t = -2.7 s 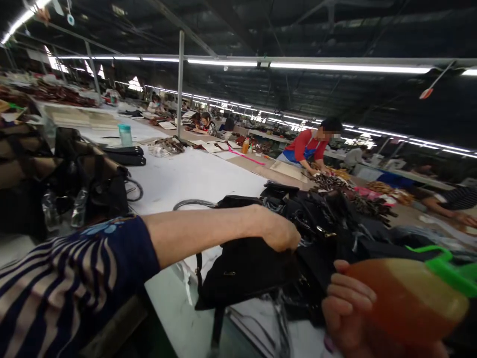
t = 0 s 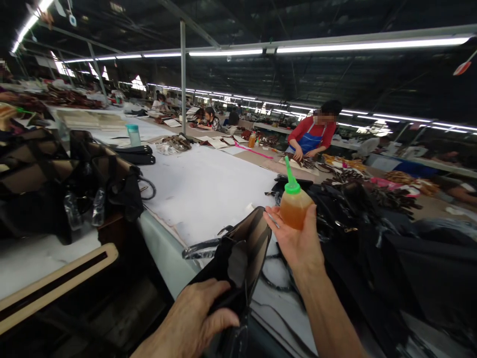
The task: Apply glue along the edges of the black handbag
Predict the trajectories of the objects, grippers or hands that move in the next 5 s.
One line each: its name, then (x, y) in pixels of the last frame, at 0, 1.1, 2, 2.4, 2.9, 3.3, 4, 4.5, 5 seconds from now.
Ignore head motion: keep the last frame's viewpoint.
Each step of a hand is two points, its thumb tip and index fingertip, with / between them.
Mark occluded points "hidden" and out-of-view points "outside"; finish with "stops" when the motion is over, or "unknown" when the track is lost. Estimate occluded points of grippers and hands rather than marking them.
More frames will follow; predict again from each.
black handbag: (233, 273) (236, 256) (200, 305) (179, 338) (176, 350) (178, 348) (179, 348) (179, 345) (183, 341)
glue bottle with green nozzle: (295, 207) (288, 213) (333, 270) (307, 270) (295, 273) (297, 280) (297, 296) (302, 288) (298, 287)
left hand: (242, 324)/(237, 294) (217, 237)/(214, 236) (209, 251)/(211, 258) (195, 276)/(198, 282) (193, 286)/(196, 292) (196, 287)/(198, 293) (197, 287)/(198, 293) (198, 282)/(199, 289) (200, 279)/(202, 284)
right hand: (314, 204)/(288, 202) (304, 208)/(283, 205) (343, 276)/(329, 257) (306, 271)/(313, 247) (294, 276)/(302, 247) (299, 289)/(307, 256) (297, 305)/(304, 267) (300, 296)/(305, 262) (298, 295)/(303, 262)

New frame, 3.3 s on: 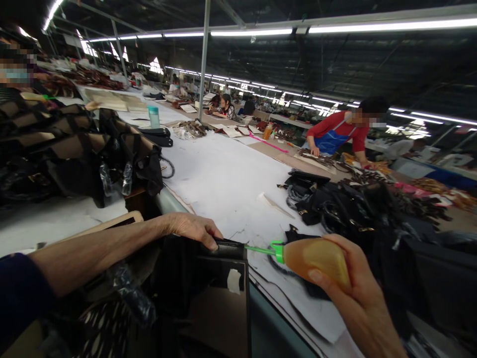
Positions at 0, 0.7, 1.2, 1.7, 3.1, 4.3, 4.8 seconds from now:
black handbag: (201, 296) (201, 297) (201, 294) (204, 293) (204, 291) (205, 282) (211, 263)
glue bottle with green nozzle: (313, 260) (312, 272) (316, 267) (311, 266) (309, 283) (302, 316) (306, 304)
left hand: (217, 253)/(217, 259) (217, 253)/(217, 259) (218, 249)/(218, 256) (219, 248)/(220, 253) (222, 240)/(221, 245) (222, 236)/(224, 239) (226, 223)/(227, 227)
right hand: (315, 266)/(325, 240) (312, 279)/(320, 249) (315, 273)/(321, 246) (311, 273)/(318, 246) (310, 290)/(315, 260) (304, 326)/(305, 290) (310, 307)/(312, 281)

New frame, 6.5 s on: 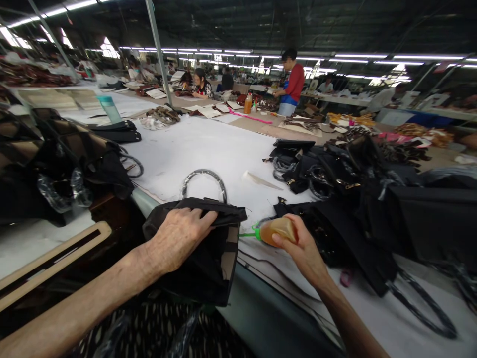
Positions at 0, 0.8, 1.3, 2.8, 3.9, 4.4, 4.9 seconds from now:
black handbag: (198, 252) (195, 278) (192, 284) (192, 284) (193, 280) (191, 267) (181, 256)
glue bottle with green nozzle: (277, 232) (280, 249) (283, 255) (287, 312) (294, 320) (305, 296) (427, 221)
left hand: (209, 225)/(208, 220) (200, 258)/(201, 254) (196, 266)/(200, 259) (203, 262)/(200, 255) (207, 252)/(205, 242) (204, 239)/(201, 232) (187, 221)/(191, 212)
right hand: (276, 234)/(283, 218) (279, 252)/(284, 234) (282, 255)/(288, 238) (287, 314)/(287, 283) (294, 312)/(286, 304) (306, 285)/(291, 281) (413, 225)/(391, 210)

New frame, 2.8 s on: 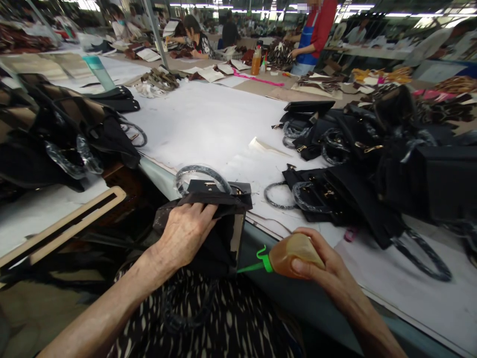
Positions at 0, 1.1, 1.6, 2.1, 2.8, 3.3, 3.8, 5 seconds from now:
black handbag: (205, 235) (205, 231) (203, 220) (192, 211) (224, 153) (226, 167) (228, 183) (232, 167)
glue bottle with green nozzle: (294, 257) (299, 263) (313, 244) outside (414, 233) (323, 118) (274, 97) (306, 101)
left hand: (213, 217)/(210, 212) (217, 209)/(214, 201) (214, 197)/(210, 191) (195, 179)/(198, 172) (235, 171)/(242, 178) unknown
right hand: (294, 258)/(294, 235) (301, 257)/(292, 252) (315, 234)/(299, 232) (458, 170)/(434, 154) (404, 234)/(384, 220) (329, 118)/(307, 120) (287, 95)/(261, 103) (325, 93)/(291, 104)

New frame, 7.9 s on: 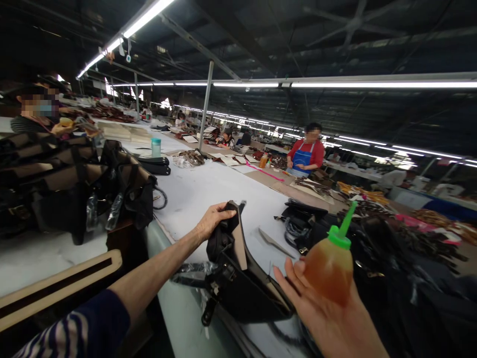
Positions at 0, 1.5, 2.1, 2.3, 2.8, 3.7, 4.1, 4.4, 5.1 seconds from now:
black handbag: (240, 273) outside outside outside outside outside outside outside (155, 351)
glue bottle with green nozzle: (329, 268) (285, 307) (283, 308) (284, 308) (284, 313) (278, 344) outside outside outside
left hand: (237, 212)/(235, 212) (201, 299)/(201, 296) (203, 298)/(203, 294) (203, 296)/(203, 294) (205, 293)/(205, 291) (206, 289)/(206, 287) (207, 287)/(207, 283) (207, 285)/(207, 282) (209, 281)/(209, 277)
right hand: (325, 266)/(317, 260) (286, 312)/(298, 281) (285, 313)/(297, 283) (285, 313)/(297, 283) (284, 318)/(294, 286) (278, 347)/(285, 309) outside/(282, 328) outside/(280, 336) outside/(277, 349)

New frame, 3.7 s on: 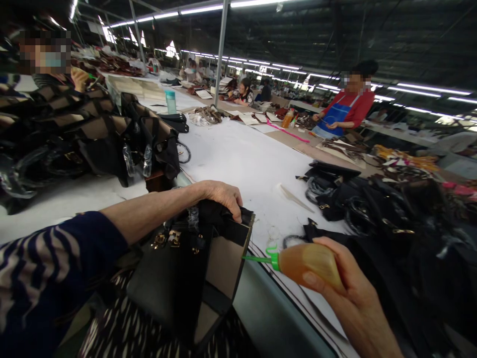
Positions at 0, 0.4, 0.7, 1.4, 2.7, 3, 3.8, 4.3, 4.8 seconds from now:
black handbag: (190, 273) (193, 268) (194, 265) (202, 257) (236, 204) (237, 205) (236, 217) (232, 224) (235, 239)
glue bottle with green nozzle: (307, 266) (305, 280) (302, 286) (297, 293) (304, 240) (304, 243) (303, 238) (296, 241) (299, 245)
left hand: (239, 223)/(237, 222) (239, 221)/(238, 220) (239, 220)/(237, 219) (241, 218)/(239, 216) (263, 191)/(267, 183) (264, 192)/(268, 184) (267, 220)/(271, 212) (261, 227)/(264, 221) (256, 239)/(259, 234)
right hand: (308, 267)/(315, 244) (303, 280)/(310, 256) (300, 285)/(307, 261) (296, 297)/(302, 269) (308, 240)/(314, 230) (307, 243)/(313, 232) (304, 238)/(313, 228) (297, 243)/(303, 230) (298, 246)/(304, 236)

